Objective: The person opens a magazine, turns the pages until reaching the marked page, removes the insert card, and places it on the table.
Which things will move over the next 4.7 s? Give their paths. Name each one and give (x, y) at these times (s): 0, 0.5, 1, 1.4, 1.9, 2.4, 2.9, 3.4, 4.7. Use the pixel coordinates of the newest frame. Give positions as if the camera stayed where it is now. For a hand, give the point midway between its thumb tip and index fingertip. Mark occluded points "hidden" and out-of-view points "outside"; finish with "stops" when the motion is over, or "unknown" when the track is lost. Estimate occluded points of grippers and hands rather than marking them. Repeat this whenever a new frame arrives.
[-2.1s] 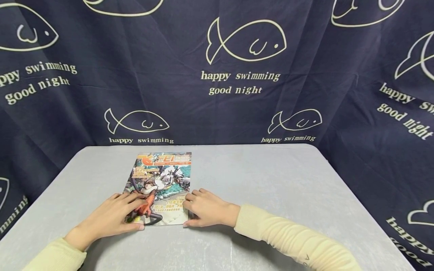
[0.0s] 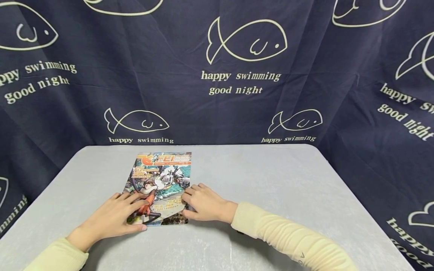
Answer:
colorful illustrated magazine: (157, 187) (156, 188) (156, 188) (156, 188) (156, 187) (156, 187) (154, 187) (152, 187) (147, 185)
left hand: (151, 213) (150, 213) (146, 210) (143, 203) (139, 195) (131, 188) (126, 185) (124, 186) (123, 190)
right hand: (187, 207) (187, 205) (186, 195) (187, 194) (185, 203) (185, 212) (185, 212) stops

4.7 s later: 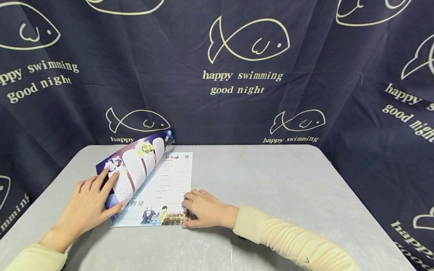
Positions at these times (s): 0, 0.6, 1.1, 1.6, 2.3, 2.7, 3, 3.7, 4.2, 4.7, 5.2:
colorful illustrated magazine: (148, 185) (143, 184) (139, 183) (136, 184) (126, 188) stops
left hand: (123, 190) (123, 188) (126, 192) (124, 195) (120, 199) (126, 202) (132, 205) (142, 211) (144, 215) stops

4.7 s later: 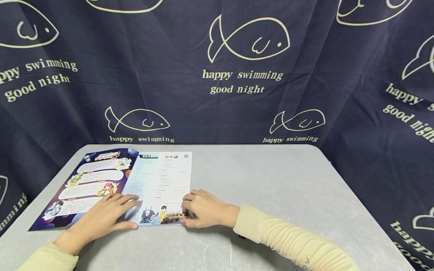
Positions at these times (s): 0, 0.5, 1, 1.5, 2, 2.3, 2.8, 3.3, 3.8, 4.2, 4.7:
left hand: (142, 215) (142, 214) (142, 214) (145, 217) (148, 215) (147, 213) (143, 208) (140, 199) (136, 191) (132, 186) (132, 188)
right hand: (187, 217) (186, 219) (187, 213) (186, 209) (184, 204) (185, 201) (187, 195) (188, 195) (186, 205) (185, 213) (187, 219)

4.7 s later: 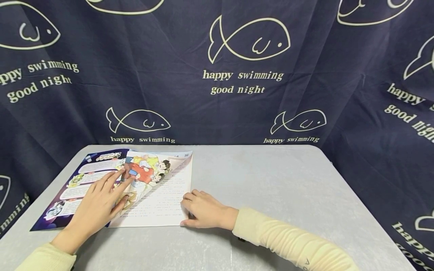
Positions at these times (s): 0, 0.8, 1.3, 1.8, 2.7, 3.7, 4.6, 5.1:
left hand: (133, 188) (135, 191) (135, 196) (135, 192) (130, 194) (129, 196) (127, 200) (131, 205)
right hand: (187, 219) (187, 221) (188, 222) (188, 222) (188, 222) (189, 215) (187, 209) (185, 205)

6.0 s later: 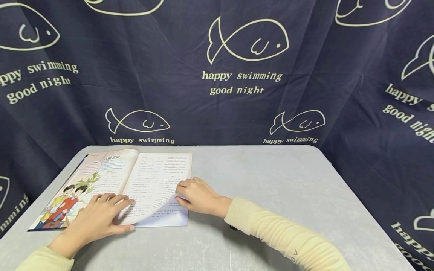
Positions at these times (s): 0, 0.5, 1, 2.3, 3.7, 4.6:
left hand: (137, 216) (137, 215) (135, 214) (129, 198) (131, 199) (132, 200)
right hand: (181, 199) (180, 198) (182, 194) (185, 203) (186, 221) (185, 221)

